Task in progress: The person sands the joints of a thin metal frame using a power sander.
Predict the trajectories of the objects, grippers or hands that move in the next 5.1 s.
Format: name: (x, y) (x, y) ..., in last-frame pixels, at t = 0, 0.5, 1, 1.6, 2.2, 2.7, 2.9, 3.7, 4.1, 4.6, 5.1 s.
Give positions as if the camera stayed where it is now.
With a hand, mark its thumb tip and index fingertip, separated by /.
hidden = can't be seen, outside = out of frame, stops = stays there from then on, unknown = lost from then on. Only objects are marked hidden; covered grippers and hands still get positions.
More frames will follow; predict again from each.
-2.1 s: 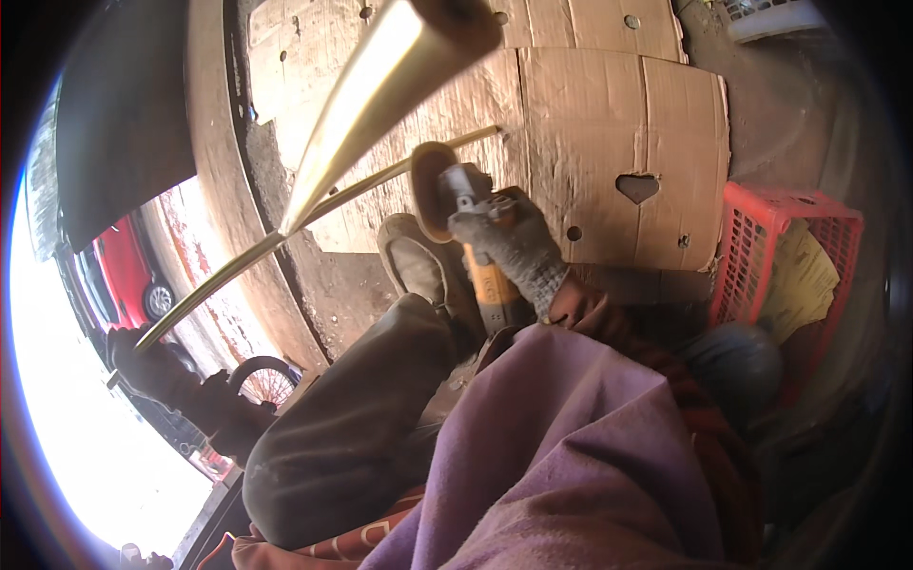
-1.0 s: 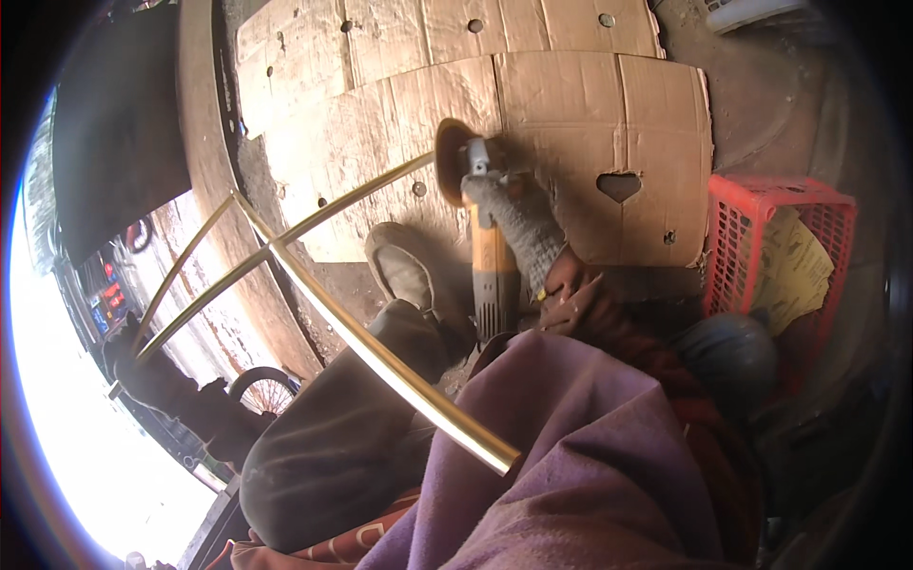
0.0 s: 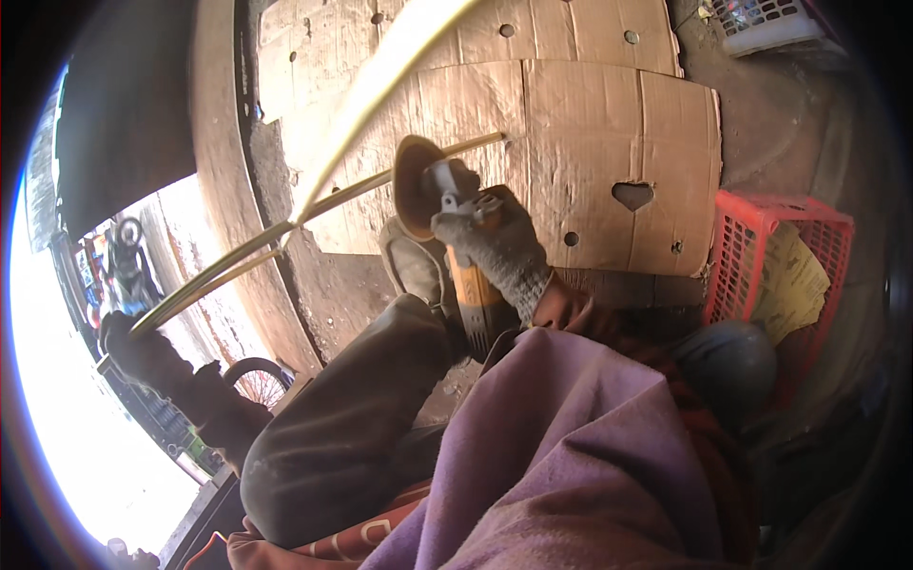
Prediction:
gold metal tube frame: (294, 222) (297, 244) (300, 248) (303, 247) (292, 243) (290, 237) (291, 242) (295, 239) (284, 249) stops
orange power sander: (465, 262) (489, 261) (492, 273) (472, 278) (460, 280) (497, 258) (499, 263) (424, 327) (483, 275) (485, 268) (490, 261)
left hand: (127, 318)/(122, 312) (111, 346)/(112, 324) (114, 350)/(118, 334) (114, 354)/(112, 332) (117, 344)/(109, 320) (123, 336)/(118, 312) (124, 337)/(109, 315) (107, 328)/(96, 319) (96, 326)/(95, 315) (109, 319)/(108, 318) (95, 331)/(101, 314)
right hand: (443, 219)/(466, 205) (464, 228)/(480, 223) (459, 238)/(471, 227) (442, 242)/(453, 235) (443, 232)/(456, 227) (473, 181)/(474, 191) (479, 205)/(480, 214) (401, 285)/(407, 260) (460, 229)/(468, 236) (473, 211)/(475, 202) (474, 211)/(471, 215)

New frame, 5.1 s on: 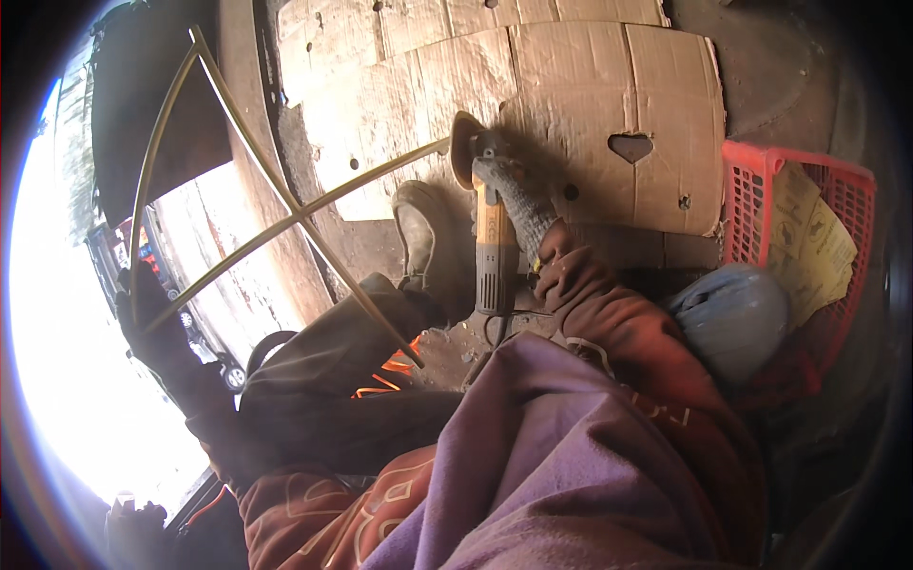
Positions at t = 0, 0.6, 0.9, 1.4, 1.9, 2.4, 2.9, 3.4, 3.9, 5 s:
gold metal tube frame: (300, 214) (302, 207) (296, 184) (292, 187) (302, 198) (299, 197) (296, 196) (293, 199) (299, 193) (298, 201)
orange power sander: (491, 218) (490, 227) (432, 249) (418, 268) (429, 271) (433, 263) (487, 217) (454, 249) (443, 253) (435, 268)
left hand: (131, 286)/(137, 272) (131, 271)/(124, 262) (101, 236)/(98, 226) (106, 252)/(106, 241) (137, 284)/(134, 286) (130, 276)/(131, 283) (117, 291)/(128, 286) (111, 300)/(120, 298) (136, 281)/(141, 277) (128, 305)/(134, 302)
right hand: (470, 170)/(472, 176) (459, 185)/(470, 185) (411, 200)/(427, 186) (391, 226)/(404, 212) (397, 225)/(415, 207) (406, 216)/(425, 199) (467, 181)/(472, 191) (434, 196)/(440, 203) (412, 208)/(423, 205) (410, 219)/(426, 209)

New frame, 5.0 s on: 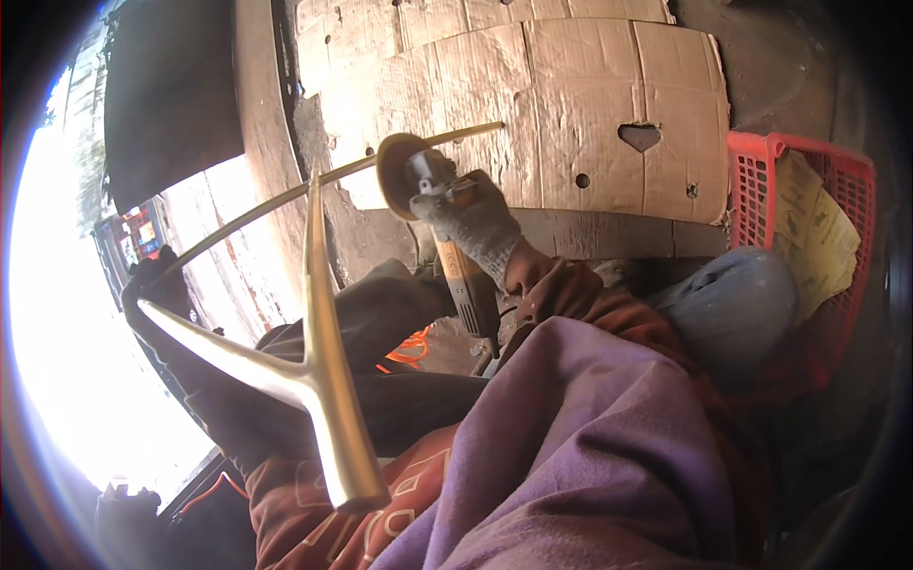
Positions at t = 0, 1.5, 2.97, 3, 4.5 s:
gold metal tube frame: (315, 182) (326, 175) (318, 180) (319, 180) (315, 161)
orange power sander: (451, 249) (461, 237) (474, 235) (485, 230) (467, 234)
left hand: (136, 276)/(142, 274) (152, 267)/(149, 258) (140, 268)/(145, 264) (140, 268)/(146, 264) (132, 231)/(131, 208)
right hand: (428, 199)/(443, 192) (441, 190)/(447, 194) (455, 182)/(464, 182) (465, 177)/(473, 180) (452, 184)/(457, 189)

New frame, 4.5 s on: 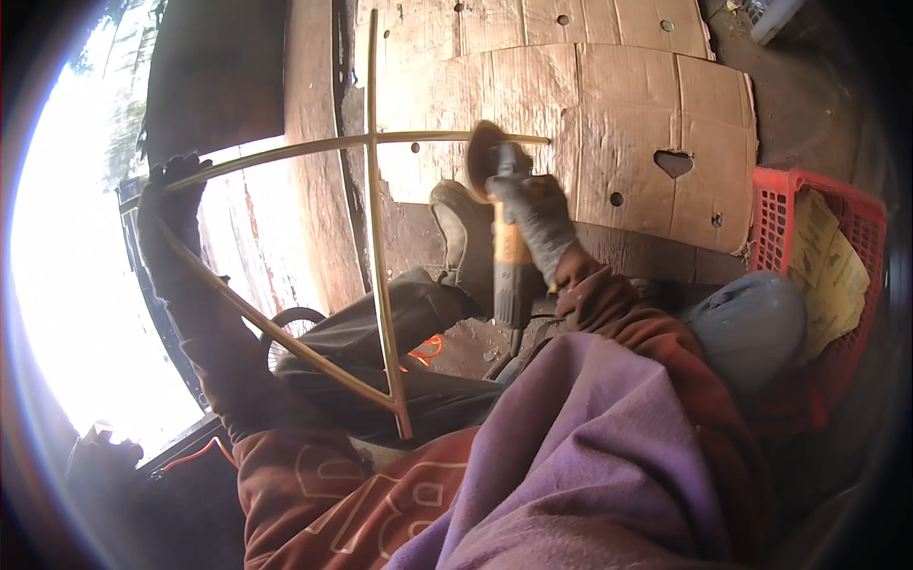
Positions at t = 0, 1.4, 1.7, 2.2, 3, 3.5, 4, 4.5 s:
gold metal tube frame: (372, 138) (350, 105) (356, 108) (361, 127) (364, 143) (360, 141) (359, 138) (364, 134)
orange power sander: (508, 231) (465, 229) (443, 211) (496, 183) (451, 203) (467, 198) (482, 192) (488, 190)
left hand: (178, 166)/(181, 145) (165, 174)/(154, 156) (152, 165)/(170, 156) (203, 204)/(207, 188) (211, 209)/(209, 196) (200, 202)/(217, 194) (189, 190)/(210, 192) (180, 190)/(195, 185)
right hand: (502, 181)/(504, 187) (441, 187)/(450, 186) (421, 171)/(430, 165) (479, 140)/(493, 142) (436, 173)/(462, 160) (449, 158)/(476, 150) (466, 152)/(489, 152) (469, 151)/(490, 148)

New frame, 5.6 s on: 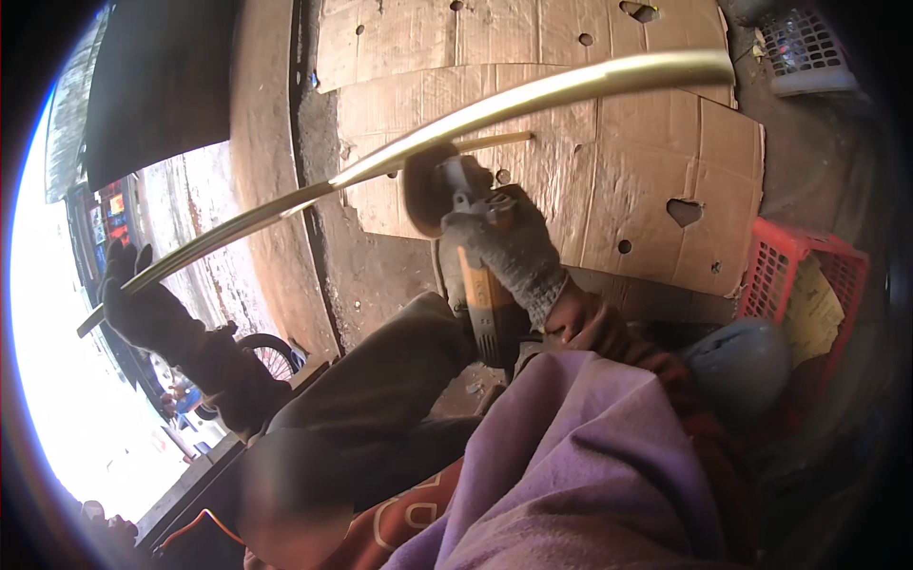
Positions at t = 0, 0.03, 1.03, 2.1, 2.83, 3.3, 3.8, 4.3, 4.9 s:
gold metal tube frame: (332, 184) (332, 185) (340, 198) (315, 193) (321, 180) (319, 151) (316, 153) (312, 155) (311, 145)
orange power sander: (474, 268) (468, 269) (522, 237) (513, 245) (525, 229) (534, 227) (507, 235) (494, 246) (502, 244)
left hand: (112, 283)/(120, 251) (112, 282)/(119, 250) (126, 309)/(124, 277) (123, 265)/(121, 259) (111, 231)/(102, 214) (45, 229)/(61, 171) (62, 226)/(69, 225) (77, 233)/(102, 196) (85, 230)/(100, 201)
right hand: (460, 221)/(481, 204) (445, 233)/(469, 209) (505, 192)/(521, 187) (508, 203)/(508, 203) (533, 173)/(524, 183) (543, 169)/(526, 175) (507, 184)/(498, 190) (501, 189)/(491, 196) (510, 191)/(500, 185)

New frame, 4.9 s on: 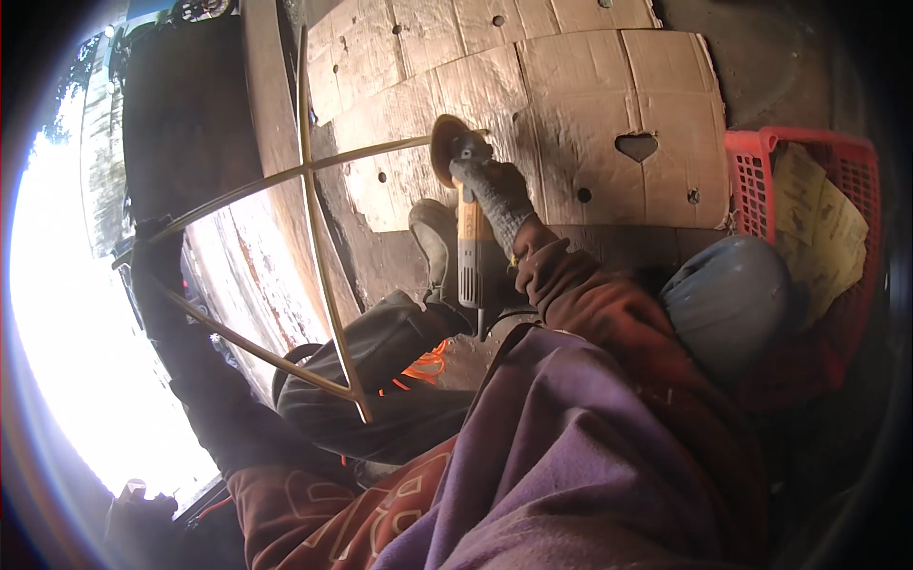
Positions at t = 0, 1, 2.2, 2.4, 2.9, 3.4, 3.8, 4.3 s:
gold metal tube frame: (308, 167) (314, 180) (315, 200) (319, 203) (323, 208) (328, 187) (330, 197) (323, 213)
orange power sander: (469, 215) (479, 218) (480, 226) (472, 234) (441, 253) (448, 245) (434, 261) (506, 233)
left hand: (145, 245)/(155, 226) (153, 253)/(157, 238) (157, 264)/(161, 249) (155, 267)/(157, 250) (143, 278)/(151, 253) (148, 241)/(130, 221) (151, 250)/(136, 226) (136, 259)/(133, 240)
right hand: (464, 168)/(458, 166) (458, 180)/(459, 179) (467, 180)/(472, 180) (465, 187)/(466, 185) (428, 201)/(426, 203) (428, 194)/(434, 200) (414, 221)/(423, 213) (495, 180)/(489, 187)

